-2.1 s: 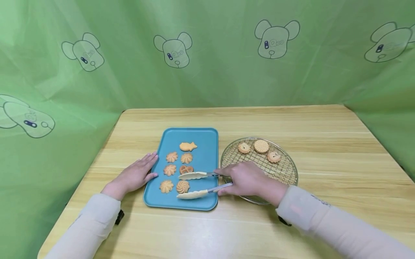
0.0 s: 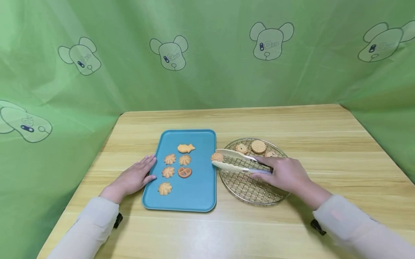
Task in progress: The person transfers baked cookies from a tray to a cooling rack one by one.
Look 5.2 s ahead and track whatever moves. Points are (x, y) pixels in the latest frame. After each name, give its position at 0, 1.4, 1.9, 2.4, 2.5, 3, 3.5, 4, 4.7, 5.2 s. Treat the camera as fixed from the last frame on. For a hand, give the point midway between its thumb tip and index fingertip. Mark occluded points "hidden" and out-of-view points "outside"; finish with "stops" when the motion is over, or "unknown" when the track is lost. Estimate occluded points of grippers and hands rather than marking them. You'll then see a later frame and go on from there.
metal tongs with cream tips: (246, 163) (286, 163) (298, 166) (307, 168) (308, 169) (310, 172) (310, 169) (299, 166) (271, 164) (255, 162)
round swirl cookie: (217, 158) (257, 157) (267, 159) (273, 164) (274, 165) (276, 169) (275, 170) (275, 170) (275, 170) hidden
right hand: (263, 165) (306, 166) (318, 169) (328, 171) (329, 172) (330, 174) (331, 171) (316, 168) (288, 164) (272, 161)

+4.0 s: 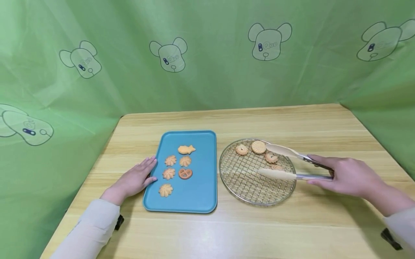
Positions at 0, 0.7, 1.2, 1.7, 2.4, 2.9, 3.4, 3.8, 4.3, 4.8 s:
metal tongs with cream tips: (300, 166) (272, 164) (256, 162) (243, 160) (227, 161) (219, 164) (212, 169) stops
right hand: (317, 168) (289, 164) (272, 161) (259, 159) (243, 160) (234, 163) (230, 167) (226, 168) stops

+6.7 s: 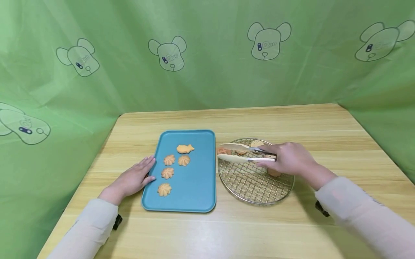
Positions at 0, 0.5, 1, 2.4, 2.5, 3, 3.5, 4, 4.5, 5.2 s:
metal tongs with cream tips: (249, 154) (261, 154) (271, 157) (281, 161) (280, 161) (274, 157) (261, 156) (243, 157) (227, 158) (215, 159)
brown pretzel-shaped cookie: (224, 152) (235, 151) (245, 153) (254, 160) stops
right hand: (267, 155) (280, 155) (290, 157) (299, 162) (299, 162) (293, 158) (278, 156) (259, 156) (244, 157) (232, 159)

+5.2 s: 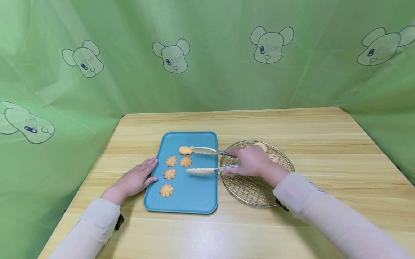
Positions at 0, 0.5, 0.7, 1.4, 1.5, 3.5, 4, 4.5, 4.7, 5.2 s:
metal tongs with cream tips: (217, 160) (213, 161) (212, 161) (208, 161) (208, 161) (246, 156) (258, 159) (264, 162) stops
flower-shaped cookie: (186, 162) (186, 162) (186, 162) (186, 161) (186, 161) (217, 152) (231, 155) (236, 158) (237, 160) (237, 161)
right hand: (234, 161) (229, 161) (227, 162) (224, 161) (224, 161) (264, 157) (278, 160) (283, 163) stops

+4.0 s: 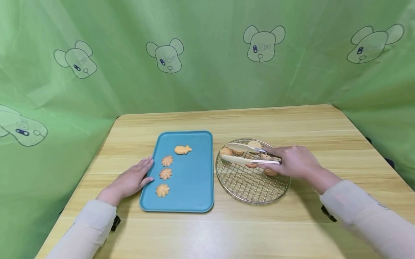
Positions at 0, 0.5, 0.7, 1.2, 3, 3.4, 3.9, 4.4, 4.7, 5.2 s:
metal tongs with cream tips: (253, 156) (259, 159) (260, 161) (260, 162) (221, 161) (212, 163) (200, 169) (190, 175) (187, 178) (185, 182)
flower-shaped cookie: (226, 153) (231, 156) (232, 158) stops
right hand: (272, 156) (277, 159) (277, 161) (278, 162) (236, 160) (228, 162) (217, 167) (207, 173) (204, 176) (201, 179)

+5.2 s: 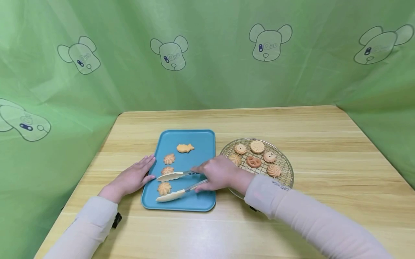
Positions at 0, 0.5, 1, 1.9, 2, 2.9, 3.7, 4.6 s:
metal tongs with cream tips: (187, 181) (187, 181) (189, 180) (211, 167) (214, 165) (240, 161) (265, 161) (286, 170)
flower-shaped cookie: (165, 188) (165, 188) (166, 187) (186, 171) (190, 168) (215, 162) (240, 162) (258, 173)
right hand: (203, 179) (204, 179) (206, 177) (228, 166) (232, 165) (259, 161) (285, 163) (306, 171)

